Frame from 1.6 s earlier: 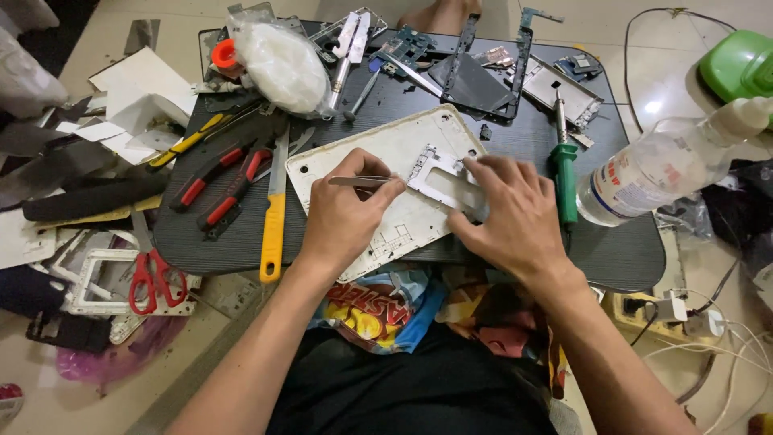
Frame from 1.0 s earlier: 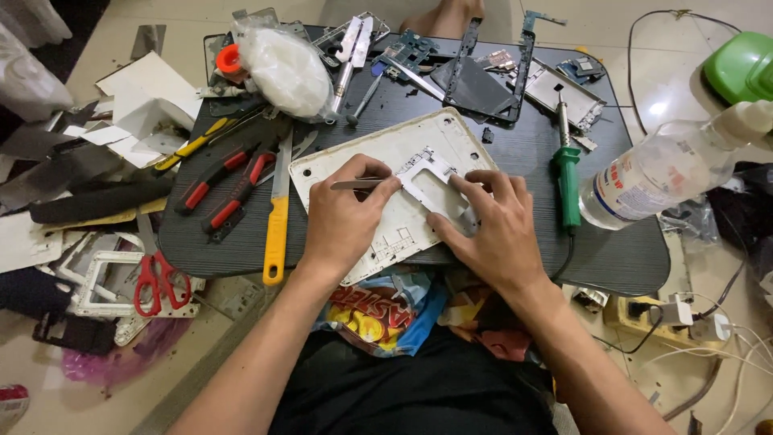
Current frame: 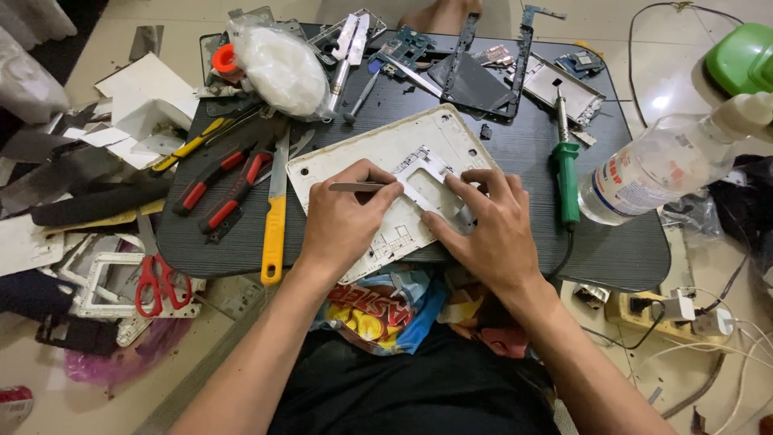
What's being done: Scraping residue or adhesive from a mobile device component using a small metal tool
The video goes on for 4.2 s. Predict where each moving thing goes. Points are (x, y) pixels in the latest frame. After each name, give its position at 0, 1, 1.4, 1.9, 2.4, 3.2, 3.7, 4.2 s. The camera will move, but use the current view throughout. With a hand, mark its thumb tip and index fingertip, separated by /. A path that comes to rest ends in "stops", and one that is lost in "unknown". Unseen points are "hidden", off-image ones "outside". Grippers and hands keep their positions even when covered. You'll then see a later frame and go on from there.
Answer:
white phone midframe: (435, 190) (435, 190) (435, 189) (435, 190) (433, 189) (439, 196) (428, 204) (428, 202)
right hand: (425, 213)/(446, 175) (425, 212)/(446, 176) (424, 213)/(445, 174) (425, 214)/(444, 174) (423, 212)/(444, 172) (454, 219)/(440, 173) (403, 225)/(418, 175) (399, 224)/(417, 174)

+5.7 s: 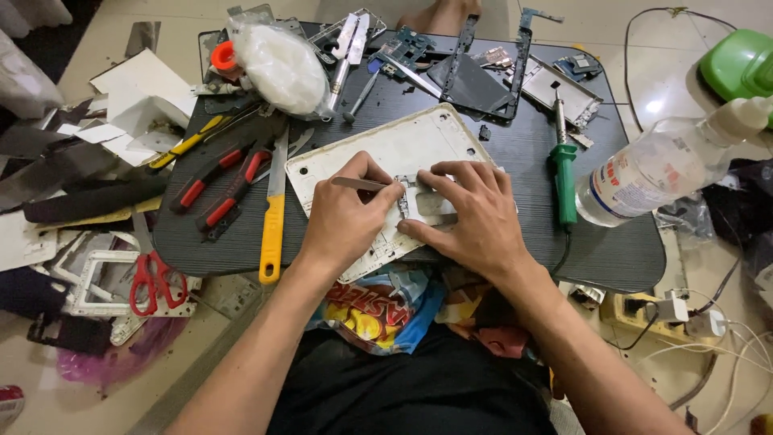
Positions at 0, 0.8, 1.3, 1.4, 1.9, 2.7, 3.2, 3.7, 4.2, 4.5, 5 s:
white phone midframe: (429, 202) (440, 192) (415, 171) (425, 170) (442, 160) (442, 157) (443, 156) (442, 157) (440, 152) (429, 169) (413, 175)
curved metal tweezers: (365, 185) (351, 180) (347, 179) (347, 179) (372, 190) (373, 189) (374, 188) (367, 186) (341, 176) (330, 174) (329, 173)
left hand: (403, 186)/(391, 187) (393, 177)/(379, 174) (390, 174)/(377, 173) (389, 174)/(376, 172) (410, 196)/(403, 194) (407, 189)/(400, 193) (409, 189)/(400, 193) (401, 186)/(393, 190) (384, 166)/(372, 167) (374, 159)/(360, 160) (372, 160)/(358, 161)
right hand: (401, 224)/(418, 173) (409, 231)/(423, 190) (411, 218)/(412, 199) (419, 217)/(418, 200) (437, 213)/(440, 153) (425, 204)/(425, 162) (423, 205)/(421, 163) (420, 201)/(424, 161) (456, 193)/(416, 159) (434, 191)/(398, 155) (423, 166)/(405, 151)

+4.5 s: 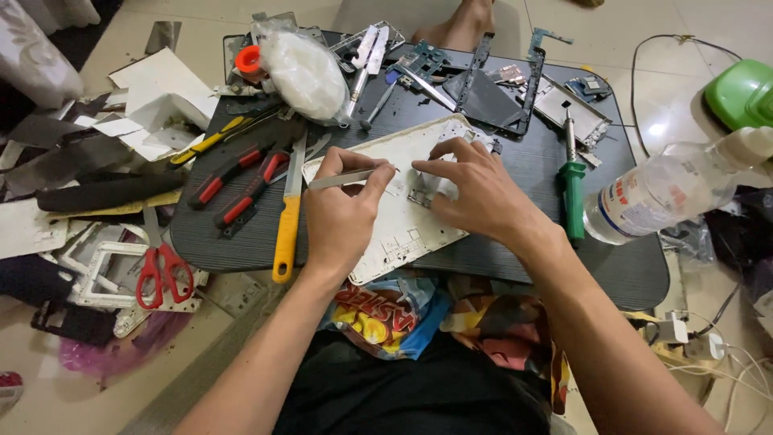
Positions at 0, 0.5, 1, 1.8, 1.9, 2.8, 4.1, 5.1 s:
white phone midframe: (444, 179) (428, 183) (434, 204) (430, 202) (431, 203) (445, 197) (445, 197) (437, 204)
curved metal tweezers: (348, 178) (346, 177) (358, 182) (376, 193) (378, 196) (377, 192) hidden hidden
straight metal tweezers: (426, 87) (426, 87) (426, 87) (426, 87) (426, 87) (417, 89) (413, 153) (377, 158)
blue-green circuit board: (423, 62) (423, 62) (423, 62) (423, 62) (423, 62) (417, 59) (409, 70) (409, 70)
left hand: (392, 166)/(377, 166) (390, 167)/(376, 167) (403, 177)/(388, 171) (402, 188)/(403, 172) (404, 190)/(406, 169) (387, 182)/(404, 167) (399, 175)/(401, 164) (399, 181)/(392, 173)
right hand: (446, 200)/(412, 164) (436, 175)/(419, 160) (441, 201)/(435, 179) (406, 222)/(431, 171) (406, 223)/(431, 172) (433, 103)/(433, 99) (413, 175)/(454, 103) (422, 234)/(417, 169)

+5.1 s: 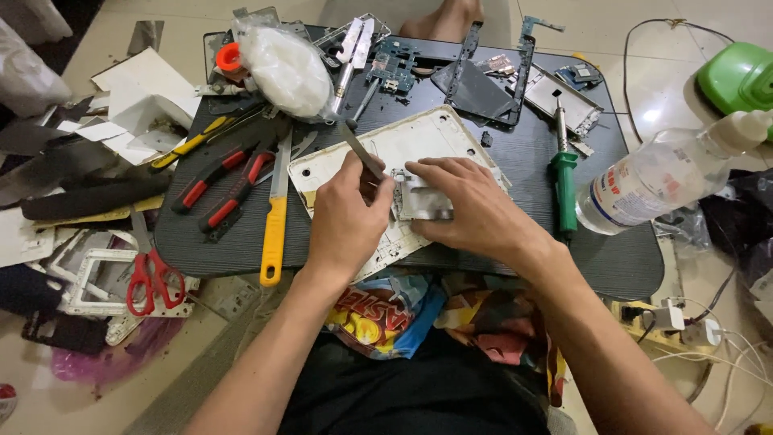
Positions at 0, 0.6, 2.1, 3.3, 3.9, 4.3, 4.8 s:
white phone midframe: (429, 199) (447, 201) stops
straight metal tweezers: (365, 155) (369, 166) stops
left hand: (389, 177)/(383, 169) (397, 180)/(396, 178) (403, 180)/(400, 184) stops
right hand: (414, 230)/(408, 165) (416, 227)/(418, 179) stops

